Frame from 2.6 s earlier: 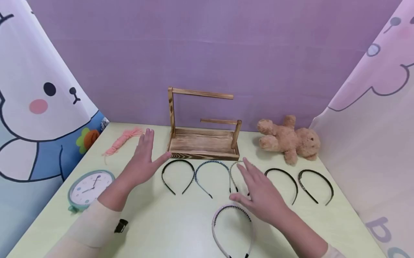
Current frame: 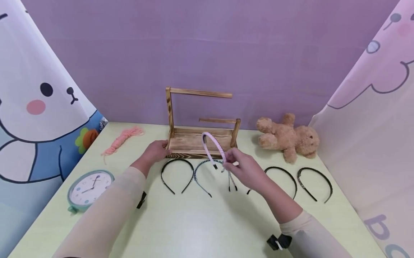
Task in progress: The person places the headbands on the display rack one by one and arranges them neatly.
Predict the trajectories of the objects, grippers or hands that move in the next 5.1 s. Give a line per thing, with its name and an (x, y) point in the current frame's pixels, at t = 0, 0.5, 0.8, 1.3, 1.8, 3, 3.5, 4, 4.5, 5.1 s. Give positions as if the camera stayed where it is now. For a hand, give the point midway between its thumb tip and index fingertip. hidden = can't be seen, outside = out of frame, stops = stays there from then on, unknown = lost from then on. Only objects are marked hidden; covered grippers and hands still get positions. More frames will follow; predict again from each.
pale pink headband: (215, 149) (203, 131) (197, 127) (214, 125) (231, 128) stops
black headband with pink beads: (315, 183) (315, 183) (315, 183) (315, 183) (315, 183) (315, 183) (315, 183) (315, 183) (313, 183) (308, 159)
right hand: (222, 163) (206, 146) (201, 142) (214, 140) (230, 142) (242, 141) (270, 142) (296, 159) (300, 181) (299, 156)

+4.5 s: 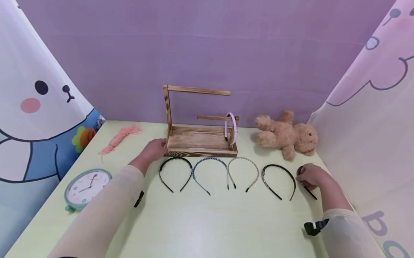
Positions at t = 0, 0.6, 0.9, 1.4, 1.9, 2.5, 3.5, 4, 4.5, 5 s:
black headband with pink beads: (312, 181) (306, 156) (291, 139) (243, 125) (198, 128) (204, 125) (220, 129) stops
right hand: (299, 179) (297, 154) (286, 138) (250, 134) (207, 135) (206, 131) (220, 133) (223, 136) (244, 145) (263, 178)

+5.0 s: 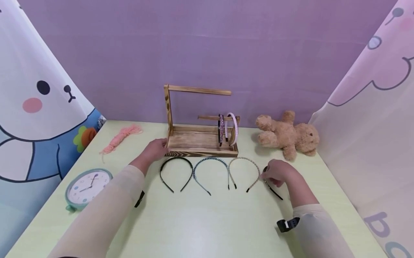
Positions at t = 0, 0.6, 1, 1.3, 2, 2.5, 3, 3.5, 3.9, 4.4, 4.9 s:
black headband with silver beads: (278, 181) (275, 173) (266, 146) (259, 118) (236, 91) (211, 90) (188, 94) (177, 100) stops
right hand: (263, 179) (262, 172) (263, 146) (259, 123) (237, 98) (212, 97) (188, 102) (177, 107) (175, 107) (174, 108) (181, 110)

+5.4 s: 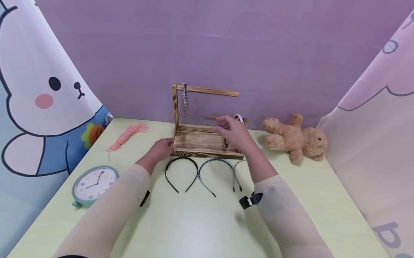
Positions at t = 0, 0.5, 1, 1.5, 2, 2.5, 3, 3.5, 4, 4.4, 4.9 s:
thin beige headband: (245, 175) (245, 175) (249, 176) (251, 175) (251, 173) (259, 169) (254, 156) (256, 130) (250, 112) (255, 101) (241, 91)
right hand: (212, 123) (233, 146) (238, 174) (242, 183) (242, 177) (249, 170) (253, 156) (255, 137) (255, 119) (254, 109) (239, 103)

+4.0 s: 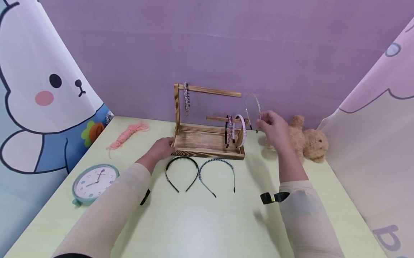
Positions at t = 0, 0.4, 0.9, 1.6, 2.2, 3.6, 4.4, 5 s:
thin beige headband: (253, 113) (258, 102) (244, 91) (212, 92) (201, 101) stops
right hand: (257, 120) (256, 110) (241, 104) (209, 105) (199, 113) (203, 117) (202, 169) (202, 181)

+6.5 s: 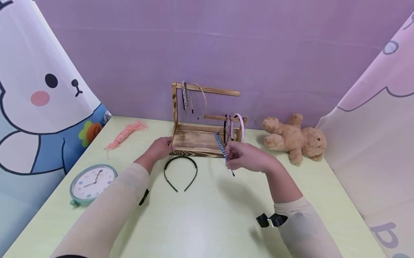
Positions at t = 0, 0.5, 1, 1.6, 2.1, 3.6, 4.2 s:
blue toothed headband: (224, 152) (233, 107) (251, 88) (223, 91) (207, 96) (208, 103) (208, 103)
right hand: (225, 161) (241, 123) (250, 99) (223, 100) (208, 106) (206, 106) (205, 109)

